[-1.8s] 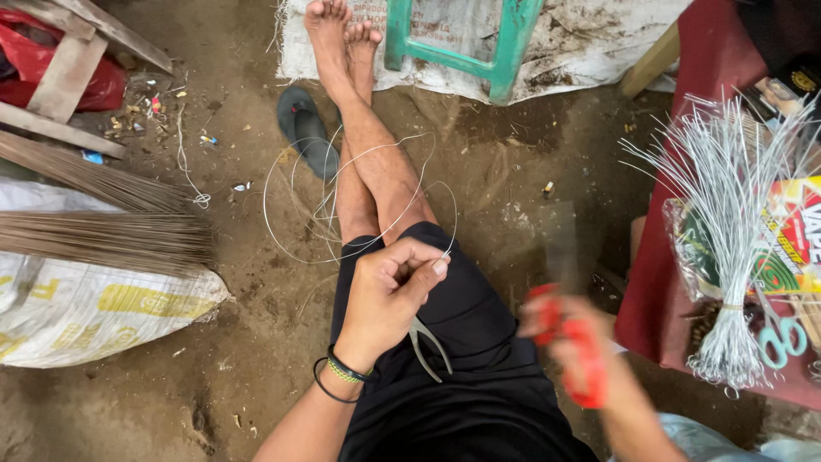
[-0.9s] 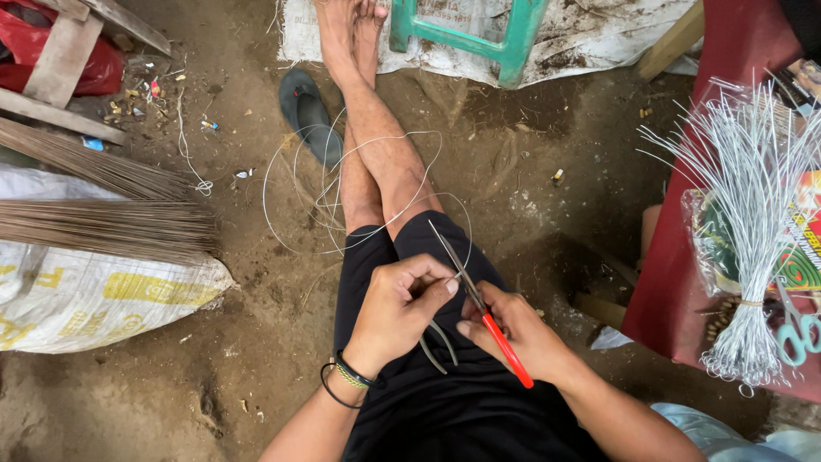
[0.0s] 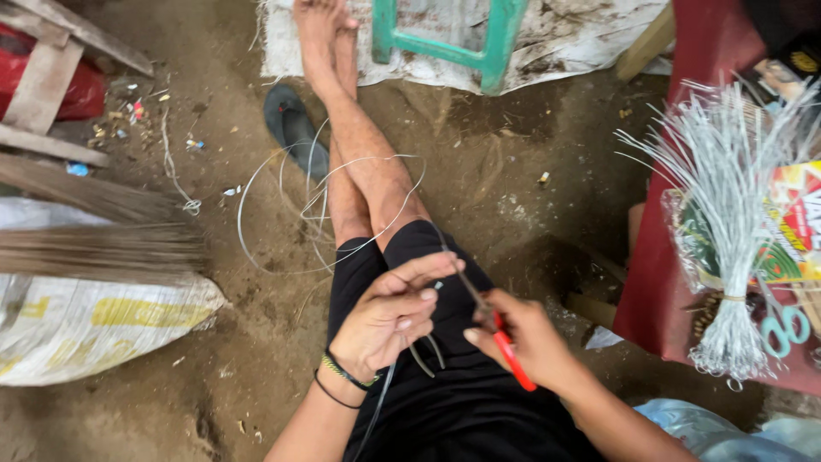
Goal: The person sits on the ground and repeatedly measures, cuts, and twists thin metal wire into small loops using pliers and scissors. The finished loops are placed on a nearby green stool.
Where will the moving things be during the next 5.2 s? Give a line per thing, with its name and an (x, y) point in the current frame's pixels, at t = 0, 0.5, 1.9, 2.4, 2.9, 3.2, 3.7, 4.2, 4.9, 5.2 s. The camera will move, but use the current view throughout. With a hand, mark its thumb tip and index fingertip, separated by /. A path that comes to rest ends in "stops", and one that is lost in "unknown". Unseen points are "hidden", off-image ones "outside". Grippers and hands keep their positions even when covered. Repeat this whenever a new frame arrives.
red-handled scissors: (490, 318) outside (778, 294) stops
long coiled thin wire: (331, 212) (329, 209) (328, 198) (318, 204) (311, 190) (308, 189) (305, 201) (299, 220) (310, 247) (311, 254)
short wire piece with looped end: (381, 398) (393, 359) outside hidden hidden hidden hidden hidden hidden hidden
short wire piece with looped end: hidden hidden hidden hidden hidden outside outside (391, 196) (406, 298) (392, 273)
left hand: (429, 301)/(447, 260) (398, 251)/(408, 215) (437, 230)/(437, 220) (460, 249)/(464, 239) (435, 244)/(433, 235) (434, 247)/(432, 237) (433, 246)/(425, 238) (442, 265)/(434, 260) (381, 298)/(368, 296) (350, 293)/(346, 271)
right hand: (471, 337)/(485, 324) (798, 308)/outside outside (632, 229)/(636, 217) outside outside (500, 34)/(511, 39) (453, 253)/(458, 251) (419, 300)/(414, 287) (422, 280)/(414, 269)

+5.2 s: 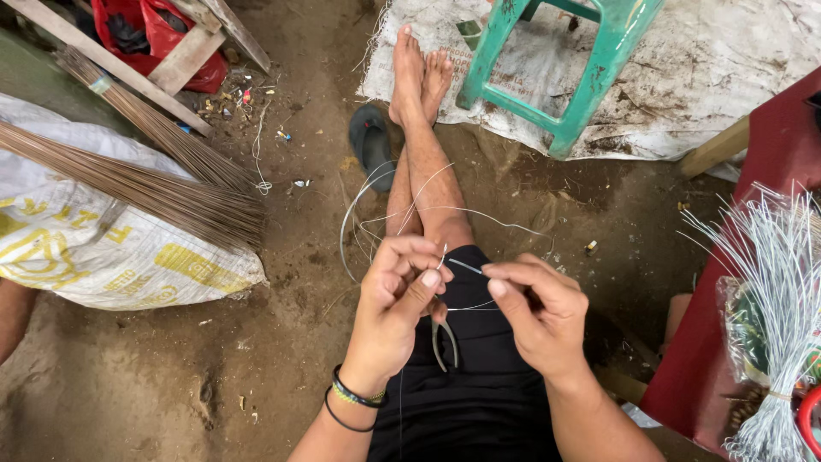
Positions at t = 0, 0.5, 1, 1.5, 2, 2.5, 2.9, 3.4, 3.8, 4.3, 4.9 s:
long coiled thin wire: (410, 231) (409, 235) (407, 234) (410, 233) (401, 229) (377, 240) (376, 241) (401, 238) (400, 238) (397, 241) (368, 248)
short wire piece with looped end: (470, 268) (471, 267) (469, 265) (464, 267) (472, 292) (463, 283) (458, 271) (452, 255) (449, 259) (451, 262) (454, 256)
left hand: (434, 273)/(434, 254) (436, 273)/(450, 254) (437, 272)/(452, 260) (445, 278)/(445, 243) (449, 280)/(454, 285) (453, 287)/(457, 293) (439, 276)/(443, 281) (421, 261)/(420, 244) (440, 272)/(435, 249) (445, 277)/(438, 267) (449, 266)/(434, 263)
right hand: (494, 282)/(491, 270) (497, 280)/(493, 270) (493, 279)/(488, 267) (488, 278)/(481, 264) (479, 279)/(474, 258) (470, 272)/(465, 278) (468, 282)/(461, 256) (474, 265)/(469, 254) (469, 263)/(463, 256) (464, 265)/(460, 257) (451, 287)/(461, 263)

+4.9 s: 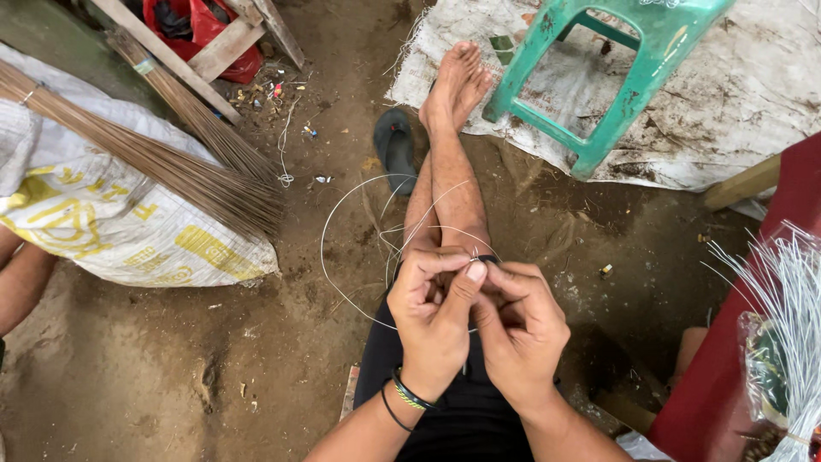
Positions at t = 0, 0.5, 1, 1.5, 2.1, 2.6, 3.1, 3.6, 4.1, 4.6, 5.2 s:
long coiled thin wire: (398, 244) (401, 243) (406, 242) (404, 247) (394, 250) (385, 262) (421, 244) (379, 275) (384, 259) (399, 249) (382, 266)
short wire piece with looped end: (482, 259) (486, 274) (491, 277) (480, 295) (487, 313) (487, 332) (489, 319) (485, 310) (479, 306) (481, 300) (479, 309)
left hand: (477, 269)/(462, 265) (481, 290)/(470, 284) (476, 294)/(474, 276) (469, 299)/(463, 286) (487, 328)/(484, 310) (493, 338)/(482, 317) (482, 321)/(474, 314) (480, 321)/(477, 307) (477, 308)/(468, 300) (483, 306)/(475, 287) (483, 315)/(470, 307)
right hand: (476, 290)/(489, 267) (494, 282)/(500, 277) (499, 282)/(505, 284) (483, 299)/(490, 297) (495, 318)/(500, 317) (498, 334)/(504, 334) (488, 322)/(500, 316) (498, 307)/(498, 307) (478, 308)/(488, 308) (486, 304)/(492, 304) (485, 312)/(496, 313)

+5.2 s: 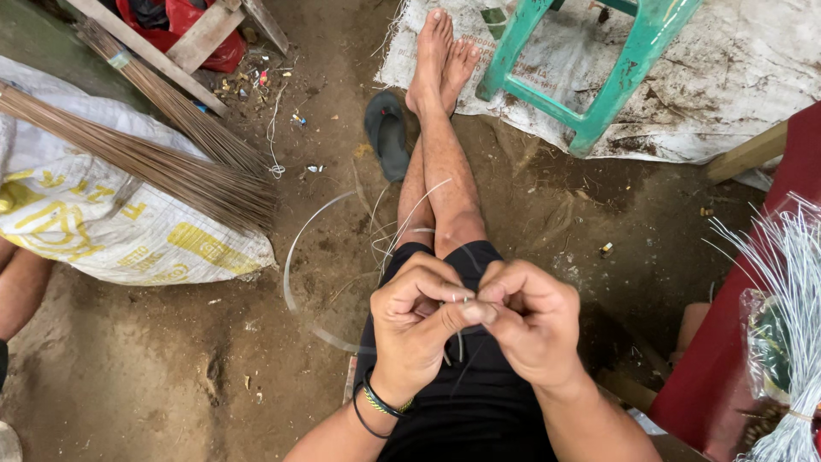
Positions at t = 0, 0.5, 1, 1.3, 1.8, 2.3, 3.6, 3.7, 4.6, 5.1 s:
gray metal pliers: (454, 349) (454, 349) (454, 349) (454, 349) (454, 349) (454, 349) (435, 343) (441, 344) (479, 308) (485, 310)
long coiled thin wire: (369, 259) (385, 241) (367, 265) (383, 247) (404, 244) (413, 226) (417, 232) (419, 234) stops
short wire piece with looped end: (472, 300) (478, 279) (473, 289) (467, 281) (457, 267) (480, 201) (521, 190) (521, 193) (536, 256) (513, 262)
left hand: (475, 307)/(462, 299) (465, 297)/(469, 281) (471, 292)/(455, 283) (460, 279)/(449, 275) (440, 271)/(447, 266) (425, 251)/(431, 254) (419, 260)/(425, 265) (418, 261)/(424, 266) (466, 307)/(462, 313) (477, 313)/(469, 311)
right hand: (478, 303)/(489, 304) (482, 276)/(490, 280) (478, 290)/(484, 295) (465, 284)/(479, 285) (468, 270)/(466, 261) (481, 272)/(484, 269) (434, 346)/(421, 327) (449, 347)/(435, 329) (463, 308)/(471, 287) (460, 311)/(470, 307)

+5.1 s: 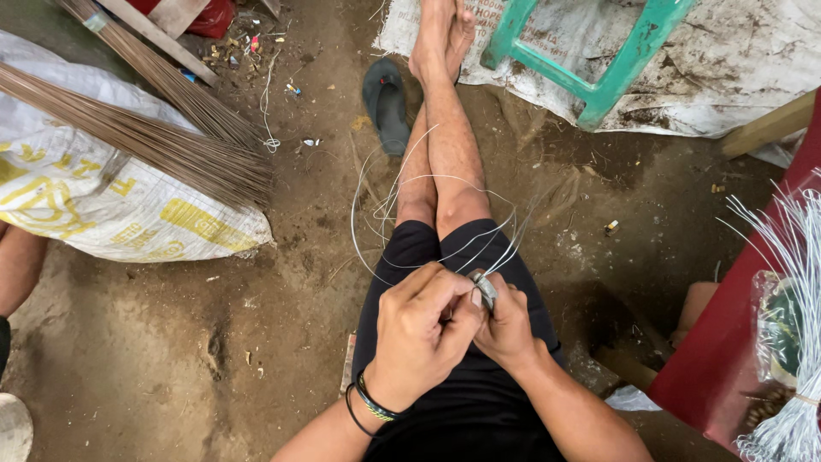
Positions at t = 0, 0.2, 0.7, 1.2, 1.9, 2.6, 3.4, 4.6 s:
gray metal pliers: (485, 291) (493, 293) (496, 305) (493, 317) (495, 307) (489, 306) (480, 285) (485, 311)
long coiled thin wire: (421, 216) (421, 217) (414, 209) (414, 213) (404, 207) (399, 201) (378, 200) (371, 247)
short wire piece with looped end: (516, 241) (529, 248) (576, 180) (610, 219) (574, 222) (581, 190) (572, 163) hidden
left hand: (476, 294)/(468, 292) (485, 302)/(484, 311) (481, 315)/(480, 325) (475, 330)/(471, 337) (477, 316)/(471, 324) (473, 303)/(467, 312) (466, 288)/(462, 294) (461, 238)/(466, 243)
right hand: (460, 290)/(470, 287) (462, 295)/(477, 277) (458, 297)/(479, 270) (457, 309)/(480, 277) (481, 294)/(486, 287) (469, 312)/(469, 304) (470, 305)/(474, 293) (468, 277)/(454, 268)

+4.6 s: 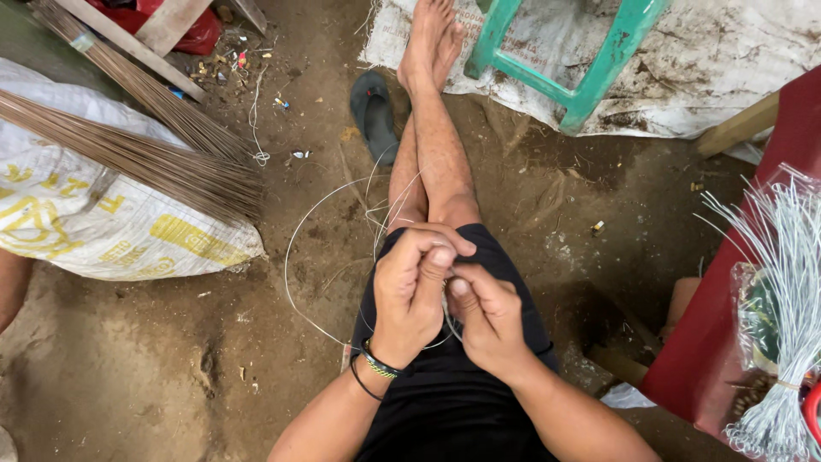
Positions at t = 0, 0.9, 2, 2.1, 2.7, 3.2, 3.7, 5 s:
red-handled scissors: (812, 411) (812, 411) (812, 411) (812, 411) (812, 411) (812, 411) (812, 411) outside
long coiled thin wire: (359, 257) (346, 239) (363, 247) (363, 242) (361, 202) (387, 182) (389, 185) (548, 169)
short wire piece with looped end: hidden hidden (551, 263) (553, 259) (509, 261) (582, 328) hidden (642, 196)
left hand: (447, 244)/(452, 249) (508, 263)/(506, 268) (469, 316)/(466, 321) (465, 306)/(464, 307) (422, 275)/(435, 272) (463, 267)/(471, 260) (467, 272)/(466, 253) (543, 276)/(549, 275)
right hand: (456, 283)/(442, 274) (514, 258)/(507, 250) (684, 181)/(671, 186) (691, 184)/(680, 190) (704, 202)/(759, 197) (494, 280)/(488, 275) (491, 268)/(490, 268) outside

